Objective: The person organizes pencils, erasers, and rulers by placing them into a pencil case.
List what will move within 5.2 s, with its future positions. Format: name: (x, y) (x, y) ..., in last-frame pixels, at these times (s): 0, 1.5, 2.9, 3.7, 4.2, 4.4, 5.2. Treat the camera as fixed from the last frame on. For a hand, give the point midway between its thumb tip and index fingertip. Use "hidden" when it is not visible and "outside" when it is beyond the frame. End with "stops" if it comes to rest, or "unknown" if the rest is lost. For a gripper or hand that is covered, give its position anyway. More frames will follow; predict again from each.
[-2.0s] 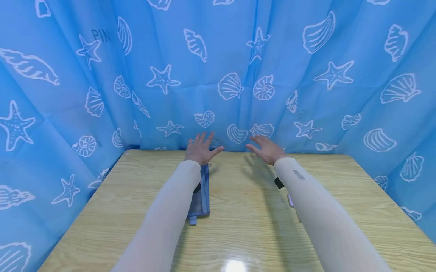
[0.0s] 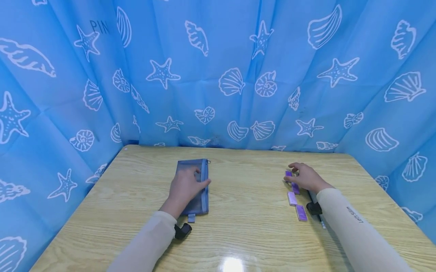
purple eraser: (289, 176) (288, 174) (283, 170) (279, 168) (271, 168) (269, 169) (261, 172)
right hand: (290, 172) (287, 177) (285, 170) (280, 168) (273, 168) (271, 169) (262, 172)

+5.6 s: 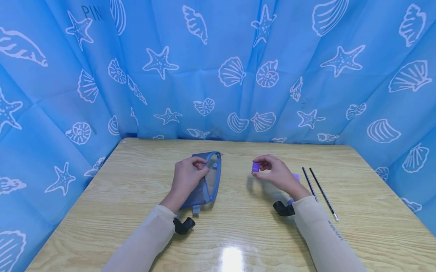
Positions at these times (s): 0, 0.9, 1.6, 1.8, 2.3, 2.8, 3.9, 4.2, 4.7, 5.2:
blue mesh pencil case: (203, 181) (205, 181) (206, 182) (207, 181) (209, 182) (210, 183) (212, 185) stops
purple eraser: (256, 167) (244, 170) (236, 172) (233, 172) (227, 174) (222, 177) (215, 186) stops
right hand: (258, 168) (246, 171) (237, 173) (234, 174) (228, 175) (223, 178) (217, 188) stops

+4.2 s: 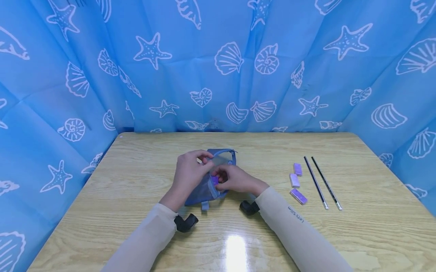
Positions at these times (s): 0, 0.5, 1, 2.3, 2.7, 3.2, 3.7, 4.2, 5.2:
right hand: (218, 182) (219, 181) (219, 180) (218, 179) (218, 177) (235, 165) (269, 150) (295, 153) (300, 167)

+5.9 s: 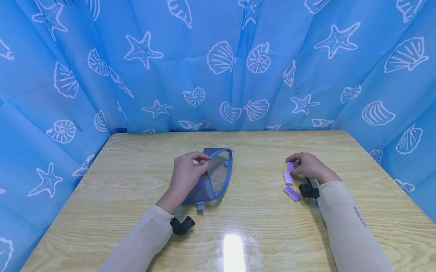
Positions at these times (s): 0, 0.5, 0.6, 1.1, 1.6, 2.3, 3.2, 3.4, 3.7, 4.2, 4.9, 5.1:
purple eraser: (290, 166) (291, 166) (291, 166) (290, 167) (289, 165) (288, 161) (282, 160) (280, 160) (276, 160) (270, 160) (264, 161) (262, 162)
right hand: (293, 167) (293, 167) (293, 167) (293, 167) (291, 165) (291, 161) (286, 160) (283, 161) (280, 161) (274, 161) (268, 162) (267, 163)

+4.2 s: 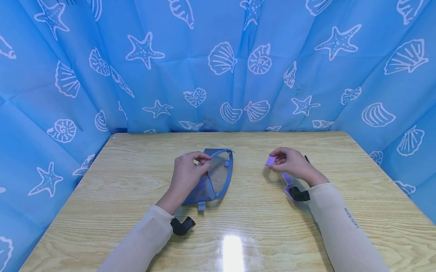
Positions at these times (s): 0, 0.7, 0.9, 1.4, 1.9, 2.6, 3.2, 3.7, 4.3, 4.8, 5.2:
purple eraser: (270, 161) (264, 162) (263, 163) (259, 164) (254, 164) (248, 167) (240, 171) (235, 171) (229, 171) (221, 176) (218, 178)
right hand: (274, 162) (269, 162) (267, 163) (263, 165) (258, 166) (252, 168) (243, 171) (238, 171) (232, 171) (225, 176) (220, 179)

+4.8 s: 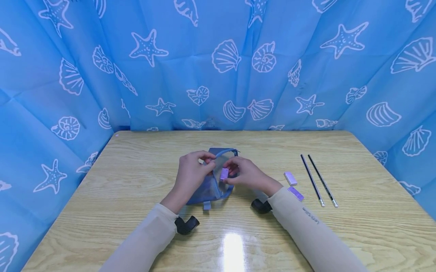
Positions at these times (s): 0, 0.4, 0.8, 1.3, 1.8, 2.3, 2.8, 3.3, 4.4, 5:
purple eraser: (224, 175) (221, 177) (217, 178) (216, 179) hidden hidden hidden hidden hidden hidden
right hand: (228, 174) (223, 177) (221, 179) (220, 182) (220, 183) (220, 183) (219, 180) (251, 165) (293, 174) (292, 179)

